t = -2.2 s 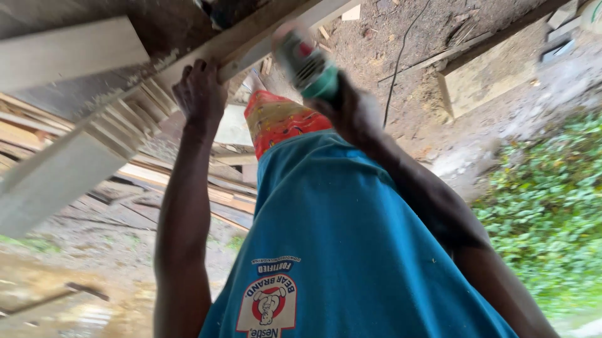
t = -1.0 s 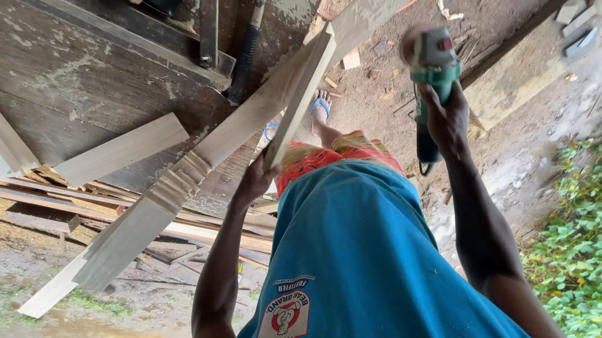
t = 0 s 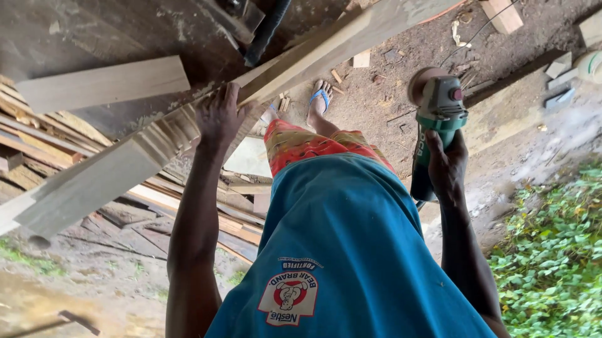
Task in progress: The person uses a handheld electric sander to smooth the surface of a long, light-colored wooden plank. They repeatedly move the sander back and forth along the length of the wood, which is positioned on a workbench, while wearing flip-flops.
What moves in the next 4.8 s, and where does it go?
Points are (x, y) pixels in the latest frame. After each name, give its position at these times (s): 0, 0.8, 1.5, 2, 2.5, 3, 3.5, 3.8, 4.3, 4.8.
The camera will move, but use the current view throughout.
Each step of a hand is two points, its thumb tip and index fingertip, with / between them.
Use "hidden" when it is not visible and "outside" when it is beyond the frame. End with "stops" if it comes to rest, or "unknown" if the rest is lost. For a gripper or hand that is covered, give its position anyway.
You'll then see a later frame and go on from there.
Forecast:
green electric sander: (436, 127) (293, 114) (333, 99) (359, 87) (409, 81) (302, 110) (334, 98) (346, 95) (368, 85) (401, 75)
short light wooden plank: (301, 60) (295, 65) (283, 76) (289, 75) (293, 72) (288, 65) (287, 69) (286, 72) (289, 71) (291, 69)
left hand: (261, 105)/(239, 92) (240, 94)/(237, 89) (239, 108)/(234, 87) (240, 106)/(235, 87) (240, 107)/(236, 86) (239, 104)/(235, 87) (239, 100)/(236, 91) (244, 111)/(235, 88) stops
right hand: (427, 128)/(430, 128) (291, 136)/(305, 112) (324, 115)/(338, 104) (348, 102)/(363, 94) (400, 79)/(405, 74) (301, 131)/(316, 104) (323, 118)/(341, 97) (337, 112)/(353, 98) (358, 99)/(371, 91) (390, 84)/(400, 75)

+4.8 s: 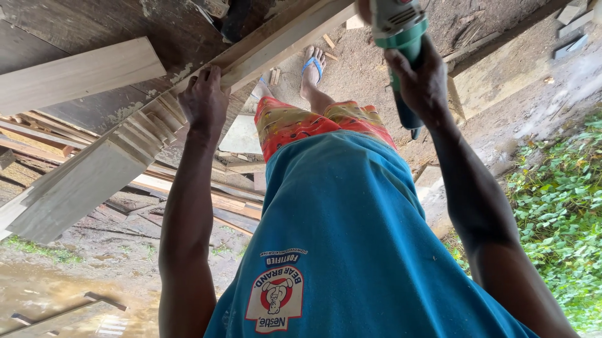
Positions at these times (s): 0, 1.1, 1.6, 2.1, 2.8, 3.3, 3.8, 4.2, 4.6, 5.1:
green electric sander: (401, 41) (458, 97) (392, 87) (291, 89) (333, 68) (365, 50) (363, 59) (308, 80) (354, 59) (371, 49)
short light wooden plank: (277, 39) outside (289, 29) (287, 31) (271, 44) (277, 41) (277, 45) (274, 28) (280, 33) (278, 35)
left hand: (230, 87)/(217, 66) (309, 53)/(287, 55) (258, 62)/(255, 43) (226, 71)/(221, 63) (219, 82)/(219, 64) (226, 83)/(219, 62) (229, 82)/(218, 60) (221, 72)/(220, 66) (227, 76)/(222, 73) (229, 80)/(219, 63)
right hand: (388, 54)/(399, 40) (454, 97)/(453, 102) (378, 109)/(387, 92) (292, 115)/(306, 89) (325, 88)/(340, 73) (352, 69)/(366, 58) (350, 77)/(360, 67) (305, 104)/(322, 75) (338, 80)/(361, 65) (361, 71)/(377, 62)

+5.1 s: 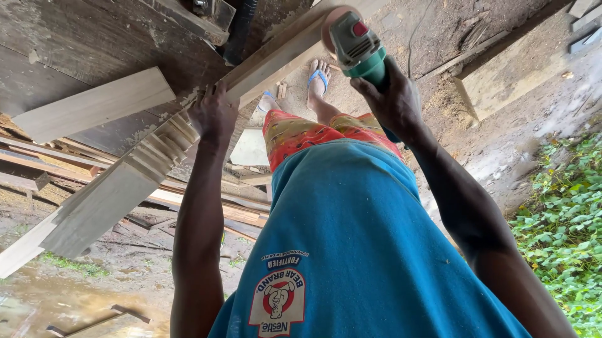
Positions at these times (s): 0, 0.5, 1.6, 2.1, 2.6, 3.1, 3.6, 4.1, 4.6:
green electric sander: (362, 60) (434, 47) (348, 79) (435, 58) (428, 96) (429, 93) (332, 103) (321, 102) (349, 84)
short light wooden plank: (278, 53) (279, 53) (279, 56) (282, 47) (279, 50) (295, 75) (285, 67) (279, 68) (280, 68)
left hand: (234, 97)/(225, 82) (254, 96)/(220, 80) (241, 95)/(234, 78) (261, 94)/(229, 72) (250, 108)/(231, 73) (253, 127)/(258, 91) (243, 106)/(231, 87) (237, 105)/(232, 88) (240, 106)/(231, 93)
right hand: (354, 81)/(370, 71) (420, 50)/(426, 48) (334, 99)/(355, 84) (426, 63)/(430, 64) (421, 92)/(426, 100) (420, 92)/(426, 95) (330, 124)/(344, 107) (315, 122)/(332, 103) (340, 103)/(353, 89)

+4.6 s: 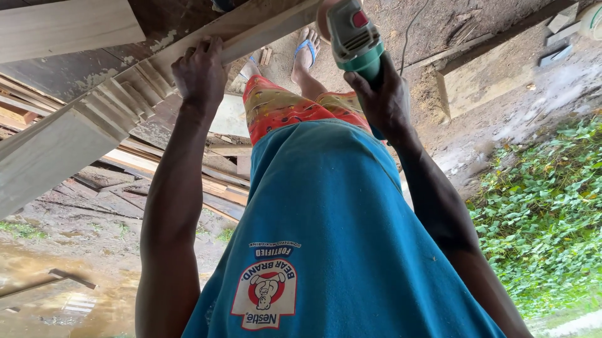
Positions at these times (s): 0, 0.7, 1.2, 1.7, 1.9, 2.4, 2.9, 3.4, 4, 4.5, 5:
green electric sander: (359, 56) (389, 56) (341, 62) (402, 49) (388, 51) (320, 76) (423, 51) (423, 111) (389, 131) (381, 117) (384, 104)
short light wooden plank: (277, 25) (283, 24) (278, 27) (281, 24) (283, 25) (266, 32) (280, 26) outside outside outside outside
short light wooden plank: (68, 28) (68, 28) (68, 28) (68, 28) (68, 28) (68, 28) (68, 28) (68, 28) (68, 28) (68, 28) outside
left hand: (226, 63)/(218, 45) (224, 61)/(219, 42) (225, 66)/(217, 44) (218, 60)/(217, 44) (219, 62)/(217, 43) (226, 64)/(217, 39) (225, 55)/(222, 56) (32, 62)/(22, 68) outside outside outside
right hand: (347, 76)/(361, 63) (375, 72)/(385, 62) (332, 86)/(349, 71) (388, 60)/(395, 56) (374, 67)/(383, 57) (312, 98)/(331, 77) (414, 52)/(421, 52) (424, 105)/(421, 102) (386, 124)/(387, 124) (380, 110)/(387, 107) (384, 103)/(385, 98)

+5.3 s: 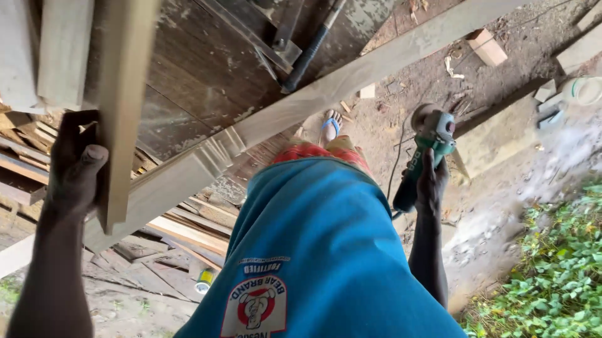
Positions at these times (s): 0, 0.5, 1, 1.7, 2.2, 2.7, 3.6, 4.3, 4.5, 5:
green electric sander: (428, 152) (457, 137) (401, 117) (343, 127) (381, 110) (413, 101) (361, 121) (381, 107) (402, 99) (462, 116)
short light wooden plank: (126, 99) (349, 77) (335, 90) (338, 90) (330, 94) (330, 94) (319, 100) (323, 95) (328, 93) (347, 94)
left hand: (110, 151)/(105, 118) (309, 114)/(307, 101) (294, 125)/(288, 104) (287, 124)/(283, 107) (284, 123)/(285, 108) (290, 124)/(285, 106) (286, 126)/(282, 108) (286, 122)/(285, 108) (286, 122)/(285, 109) (320, 135)/(322, 116)
right hand: (429, 148)/(427, 143) (457, 132)/(449, 137) (394, 128)/(403, 127) (340, 144)/(352, 129) (375, 123)/(384, 120) (404, 108)/(409, 104) (354, 135)/(367, 133) (375, 121)/(382, 118) (393, 110)/(399, 106) (458, 112)/(455, 116)

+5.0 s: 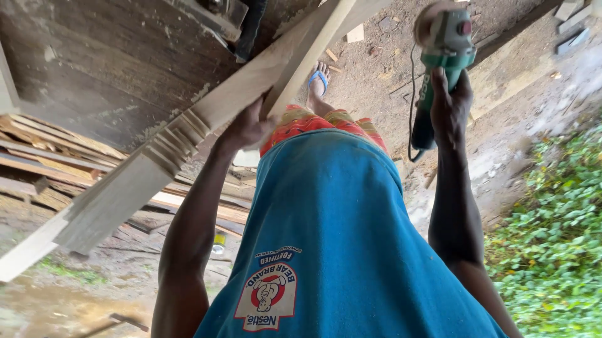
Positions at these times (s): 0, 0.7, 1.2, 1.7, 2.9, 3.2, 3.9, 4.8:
green electric sander: (442, 69) (433, 118) (351, 96) (304, 102) (376, 68) (386, 65) (323, 95) (387, 54)
short light wooden plank: (309, 54) (305, 68) (294, 52) (291, 55) (289, 60) (287, 60) (279, 67) (289, 50)
left hand: (280, 111)/(281, 86) (287, 112)/(270, 93) (257, 95)/(242, 78) (241, 95)/(240, 80) (249, 101)/(239, 80) (247, 100)/(239, 80) (240, 97)/(237, 82) (243, 96)/(237, 79)
right hand: (437, 67)/(436, 69) (428, 114)/(424, 122) (346, 116)/(358, 101) (302, 124)/(316, 101) (365, 81)/(374, 72) (374, 72)/(383, 68) (314, 113)/(331, 101) (375, 68)/(385, 66)

